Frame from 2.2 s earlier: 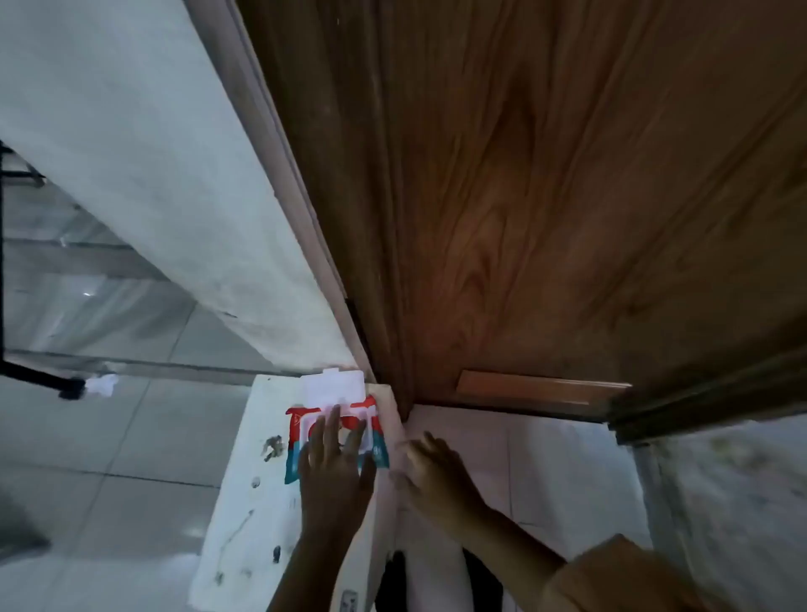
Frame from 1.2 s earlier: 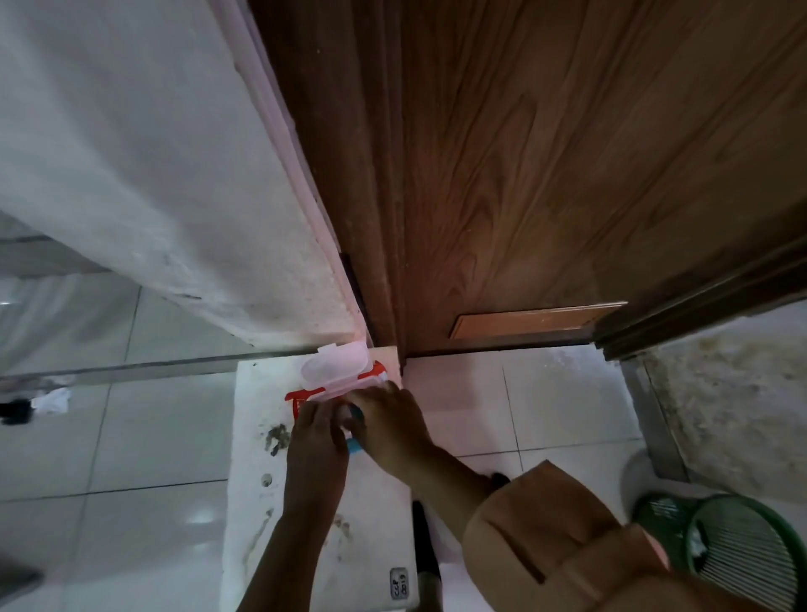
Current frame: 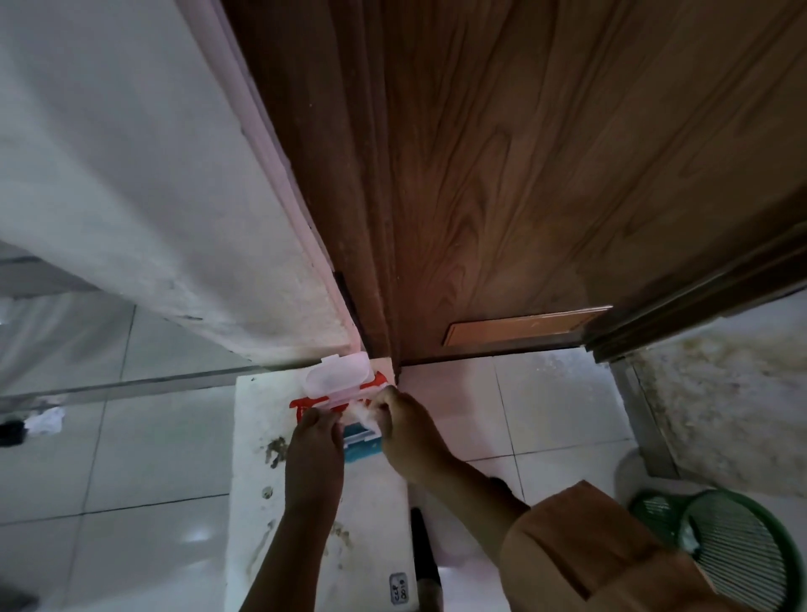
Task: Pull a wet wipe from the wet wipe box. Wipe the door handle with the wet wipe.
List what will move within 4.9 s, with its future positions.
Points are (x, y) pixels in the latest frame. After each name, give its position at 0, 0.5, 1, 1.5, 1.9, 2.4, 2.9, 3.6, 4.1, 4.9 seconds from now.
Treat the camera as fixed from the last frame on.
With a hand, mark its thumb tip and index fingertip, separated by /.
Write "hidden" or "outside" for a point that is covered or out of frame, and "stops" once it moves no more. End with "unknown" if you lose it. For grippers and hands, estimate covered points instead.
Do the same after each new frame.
white wet wipe: (362, 414) (476, 366) (789, 211) outside outside outside outside outside outside outside
left hand: (346, 433)/(341, 423) (440, 352)/(439, 339) (754, 176)/(780, 187) outside outside outside outside outside outside outside
right hand: (369, 407)/(368, 408) (494, 344)/(490, 353) outside/(803, 176) outside outside outside outside outside outside outside

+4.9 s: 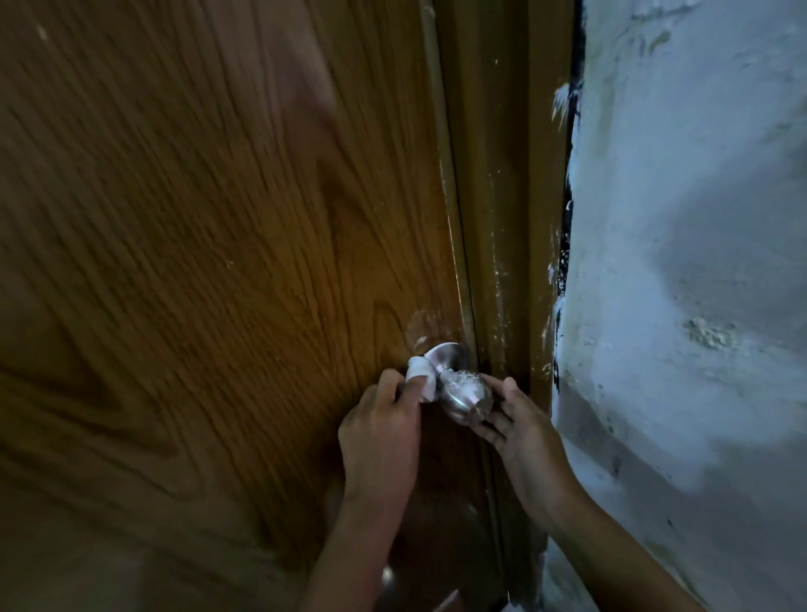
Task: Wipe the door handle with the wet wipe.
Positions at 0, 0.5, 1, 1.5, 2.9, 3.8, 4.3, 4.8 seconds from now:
white wet wipe: (421, 377) (431, 362) (425, 366) (440, 352) (458, 345) (441, 334) (436, 351) (445, 336)
left hand: (413, 422)/(414, 391) (422, 399)/(424, 375) (416, 412)/(420, 387) (426, 401)/(433, 377) (442, 347)/(451, 333) (401, 395)/(418, 365) (390, 411)/(408, 389) (437, 369)/(447, 335)
right hand: (503, 380)/(469, 373) (504, 374)/(471, 376) (508, 363)/(470, 371) (512, 364)/(469, 373) (522, 364)/(472, 373) (524, 364)/(469, 373) (512, 360)/(470, 369) (453, 336)/(439, 326)

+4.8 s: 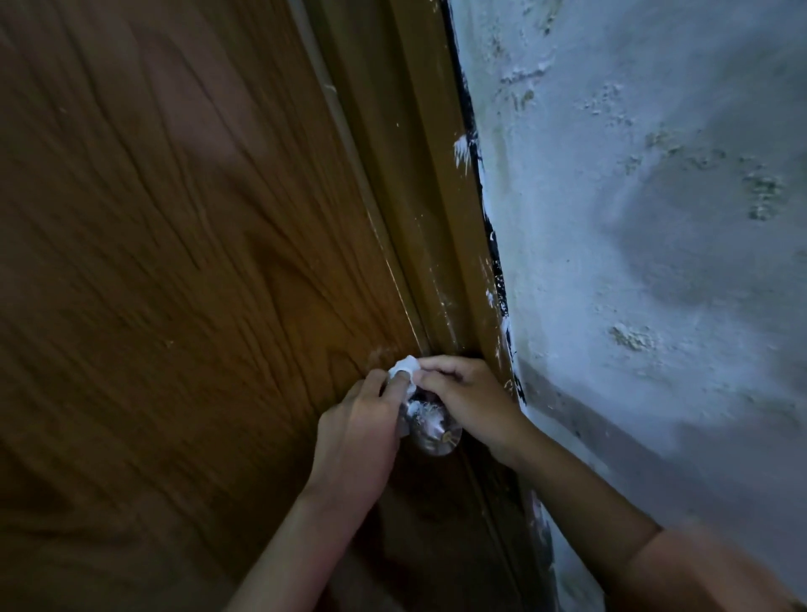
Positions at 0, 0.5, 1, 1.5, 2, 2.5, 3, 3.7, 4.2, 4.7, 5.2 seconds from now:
white wet wipe: (405, 372) (434, 369) (427, 385) (391, 398) (397, 389) (390, 415) (385, 419) (432, 380) (426, 396) (404, 436) (405, 439)
left hand: (402, 406)/(407, 370) (366, 406)/(374, 380) (366, 435)/(369, 376) (359, 436)/(337, 359) (367, 436)/(345, 355) (371, 434)/(351, 352) (371, 432)/(351, 350) (375, 435)/(355, 351) (372, 435)/(358, 352) (372, 431)/(359, 351) (413, 449)/(403, 412)
right hand: (412, 371)/(398, 363) (439, 363)/(432, 353) (436, 375)/(429, 372) (392, 394)/(383, 386) (396, 386)/(398, 378) (383, 399)/(384, 392) (380, 403)/(381, 401) (436, 373)/(419, 365) (459, 406)/(423, 397) (411, 457)/(407, 433) (410, 457)/(397, 440)

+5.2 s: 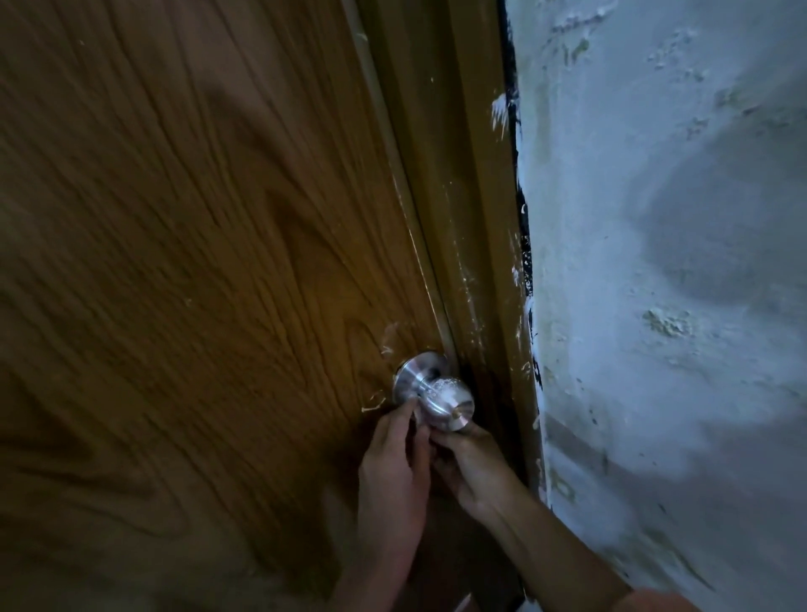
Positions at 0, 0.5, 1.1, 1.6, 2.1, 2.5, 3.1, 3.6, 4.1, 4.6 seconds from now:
white wet wipe: (417, 414) (400, 376) (395, 411) (393, 401) (418, 412) (453, 373) (455, 376) (452, 375) stops
left hand: (425, 424)/(417, 387) (403, 395)/(401, 379) (400, 446)/(399, 421) (399, 428)/(398, 421) (431, 435)/(436, 413) (393, 407)/(389, 377) (397, 401)/(387, 360) (398, 402)/(391, 359) (398, 408)/(385, 357) (395, 408)/(379, 348)
right hand: (421, 432)/(409, 414) (448, 434)/(439, 412) (452, 406)/(440, 376) (451, 408)/(443, 375) (428, 430)/(421, 413) (453, 382)/(444, 375) (447, 388)/(442, 387) (455, 404)/(450, 398) (459, 398)/(442, 379) (471, 356)/(441, 365)

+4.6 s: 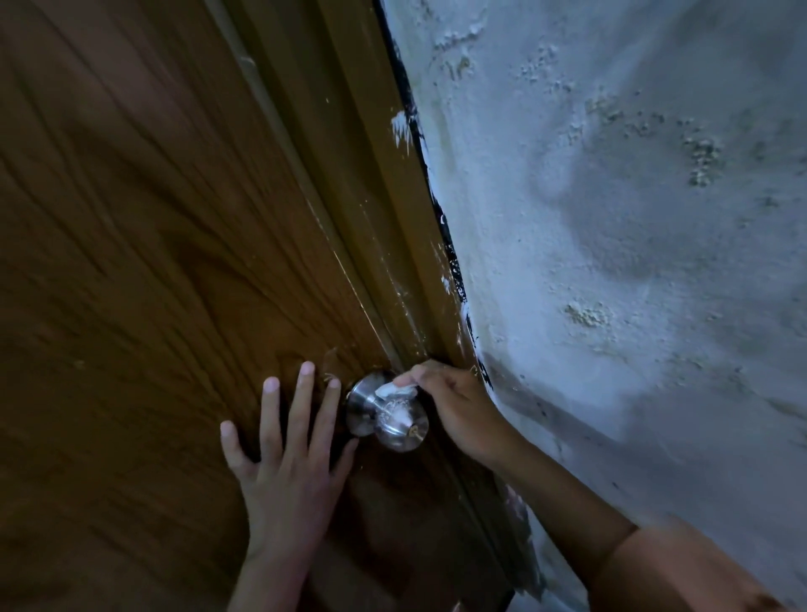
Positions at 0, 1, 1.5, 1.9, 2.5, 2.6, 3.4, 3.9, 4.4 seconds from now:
white wet wipe: (395, 391) (388, 403) (384, 406) (380, 411) (387, 420) (396, 397) (379, 442) (390, 413) (429, 428)
left hand: (347, 436)/(321, 376) (347, 434)/(330, 379) (349, 436)/(331, 379) (349, 437)/(332, 381) (348, 434)/(333, 380) (348, 436)/(333, 379) (344, 443)/(336, 383) (351, 434)/(342, 382) (350, 435)/(342, 381)
right hand: (417, 369)/(388, 384) (396, 403)/(370, 371) (391, 417)/(370, 385) (393, 404)/(372, 393) (404, 419)/(381, 417) (408, 383)/(392, 379) (395, 447)/(370, 439) (409, 414)/(386, 398) (434, 416)/(415, 413)

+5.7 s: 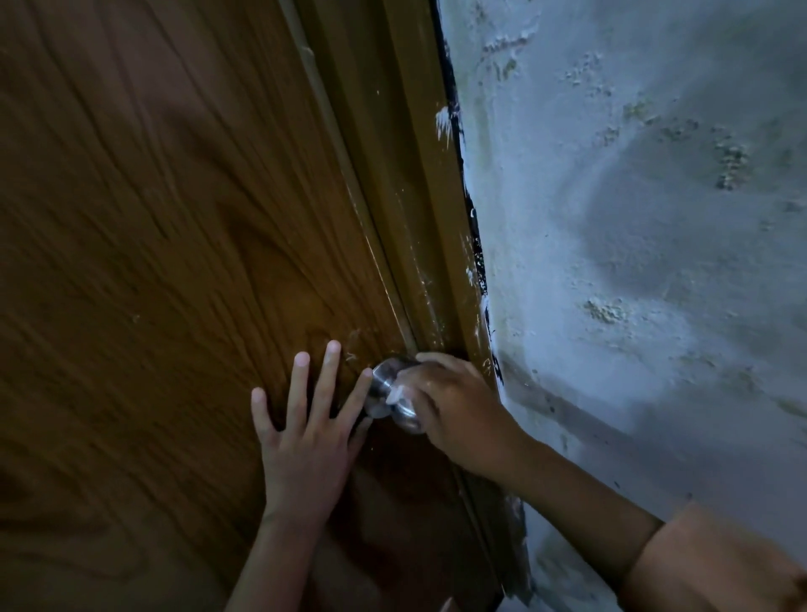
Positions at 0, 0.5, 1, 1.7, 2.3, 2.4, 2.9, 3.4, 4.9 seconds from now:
white wet wipe: (396, 394) (402, 437) (413, 427) (403, 387) (409, 385) (412, 376) (412, 384) (434, 426) (401, 387)
right hand: (412, 386)/(398, 386) (418, 436)/(401, 438) (435, 420)/(406, 414) (423, 386)/(399, 371) (425, 380)/(404, 369) (429, 369)/(409, 366) (426, 373)/(405, 366) (440, 420)/(421, 413) (423, 380)/(396, 370)

